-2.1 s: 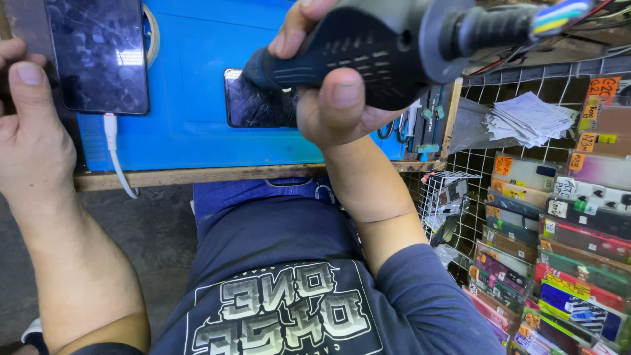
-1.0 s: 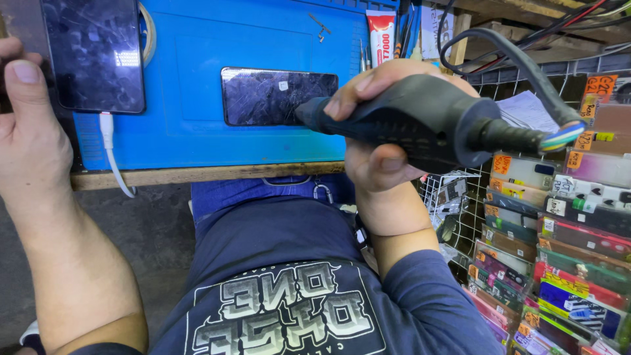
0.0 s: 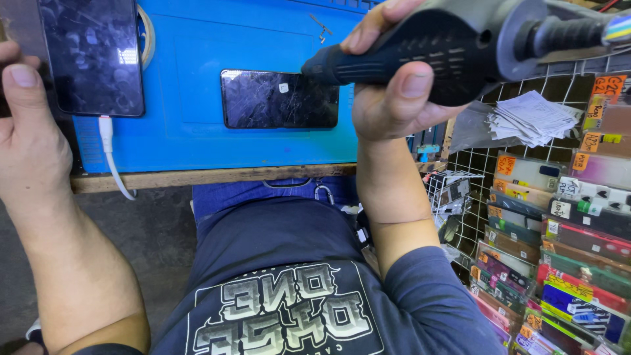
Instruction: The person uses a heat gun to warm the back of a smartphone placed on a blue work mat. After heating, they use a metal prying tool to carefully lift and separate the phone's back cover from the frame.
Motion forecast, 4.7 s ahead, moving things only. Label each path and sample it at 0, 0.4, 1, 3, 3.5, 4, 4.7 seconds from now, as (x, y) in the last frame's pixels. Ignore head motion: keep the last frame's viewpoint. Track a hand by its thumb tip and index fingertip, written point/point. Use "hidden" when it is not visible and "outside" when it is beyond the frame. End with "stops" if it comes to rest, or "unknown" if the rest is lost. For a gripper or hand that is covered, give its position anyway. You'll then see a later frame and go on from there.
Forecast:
black heat gun: (429, 55) (438, 58) (451, 85) hidden hidden hidden hidden
left hand: (23, 78)/(23, 60) (20, 78)/(21, 59) (14, 66)/(16, 49) unknown
right hand: (415, 78)/(409, 10) (423, 76)/(435, 11) (435, 108)/(473, 43) unknown

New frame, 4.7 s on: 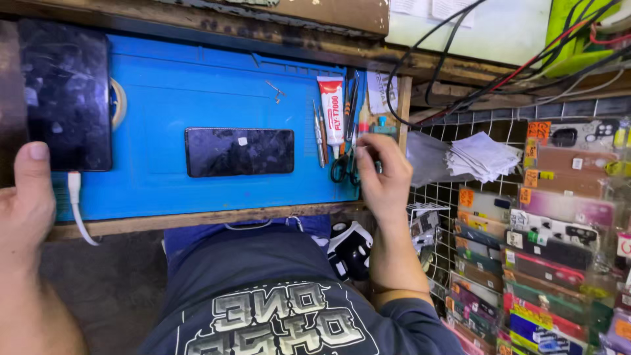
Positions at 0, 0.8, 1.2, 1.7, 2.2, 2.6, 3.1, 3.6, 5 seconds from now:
brown-handled metal prying tool: (323, 136) (323, 136) (323, 128) (316, 126) (308, 167) (328, 174) (316, 184) (315, 188) (316, 193)
left hand: (47, 149)/(46, 142) (176, 187)/(161, 170) (189, 190)/(178, 167) (192, 189)/(181, 165) (194, 181)/(183, 155) (196, 179)/(185, 147) (204, 186)/(193, 138) (212, 189)/(195, 140) (211, 186)/(170, 140)
right hand: (360, 147)/(363, 136) (353, 145)/(355, 134) (325, 157)/(323, 139) (323, 151)/(314, 130) (309, 185)/(305, 155) (317, 174)/(320, 165) (302, 182)/(304, 176) (301, 185)/(300, 183) (299, 188)/(301, 191)

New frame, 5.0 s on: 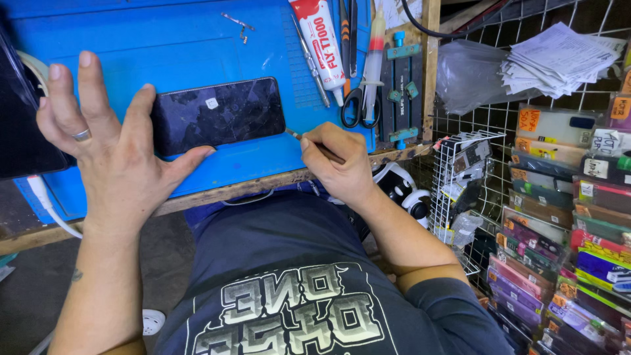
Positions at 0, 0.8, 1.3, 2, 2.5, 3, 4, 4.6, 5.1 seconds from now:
cracked black smartphone with small white sticker: (218, 115) (190, 104) (185, 106) (136, 134) (140, 161) (132, 181) (94, 186) (97, 180) (106, 178)
brown-handled metal prying tool: (319, 148) (301, 159) (282, 165) (240, 176) (230, 175) (238, 199) (201, 184) (217, 172) (239, 150)
left hand: (204, 154)/(143, 108) (208, 145)/(125, 66) (226, 146)/(122, 61) (178, 178)/(95, 121) (208, 179)/(117, 114) (205, 182)/(103, 150) (182, 183)/(7, 177) (174, 178)/outside (174, 183)/(11, 166)
right hand: (303, 142)/(307, 145) (282, 156)/(281, 144) (270, 167)/(268, 161) (232, 177)/(231, 173) (221, 174)/(220, 171) (214, 195)/(215, 196) (203, 190)/(201, 184) (222, 178)/(215, 169) (226, 153)/(221, 152)

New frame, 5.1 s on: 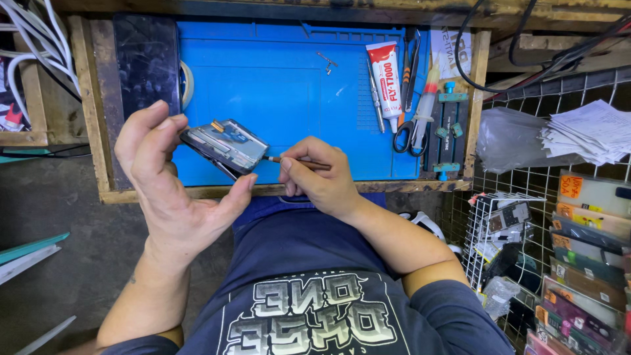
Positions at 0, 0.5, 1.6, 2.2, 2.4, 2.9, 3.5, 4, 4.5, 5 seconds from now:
cracked black smartphone with small white sticker: (226, 147) (223, 147) (225, 143) (225, 143) (224, 143) (225, 143) (269, 152) (274, 149) (263, 138) (259, 133)
brown-handled metal prying tool: (299, 163) (286, 160) (275, 168) (271, 162) (278, 163) (313, 181) (329, 199) (329, 198) (282, 151) (270, 132)
left hand: (252, 172)/(170, 127) (249, 170)/(165, 127) (252, 171)/(167, 125) (252, 172)/(166, 126) (253, 174)/(167, 124) (254, 173)/(178, 120) (295, 174)/(243, 112) (302, 172)/(251, 112) (288, 165)/(243, 95) (281, 162)/(243, 89)
right hand: (288, 163)/(284, 161) (285, 161)/(283, 160) (284, 185)/(277, 174) (280, 182)/(272, 169) (278, 171)/(276, 165) (300, 180)/(299, 171) (309, 185)/(311, 178) (311, 185)/(312, 182) (295, 176)/(281, 160) (281, 162)/(278, 152)

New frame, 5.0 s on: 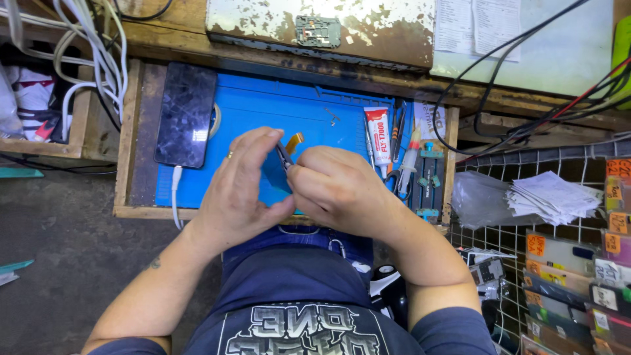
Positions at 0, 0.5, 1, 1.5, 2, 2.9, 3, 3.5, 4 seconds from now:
cracked black smartphone with small white sticker: (278, 168) (268, 163) (262, 159) (278, 156) (279, 153) (290, 149) (287, 147) (285, 150) (278, 150)
brown-handled metal prying tool: (289, 167) (279, 163) (294, 152) (308, 142) (328, 132) (316, 138) (320, 143) (307, 170) (297, 173)
left hand: (290, 195)/(275, 132) (280, 193)/(258, 128) (271, 189)/(246, 119) (277, 172)/(265, 116) (265, 154)/(264, 145) (291, 172)/(283, 127) (290, 168)/(283, 128) (284, 169)/(280, 130) (290, 169)/(277, 129)
right hand: (293, 193)/(294, 183) (285, 196)/(293, 181) (282, 183)/(289, 169) (288, 148)/(299, 144) (307, 143)/(316, 137) (297, 147)/(309, 141) (304, 155)/(316, 149) (313, 185)/(308, 171) (301, 189)/(300, 176)

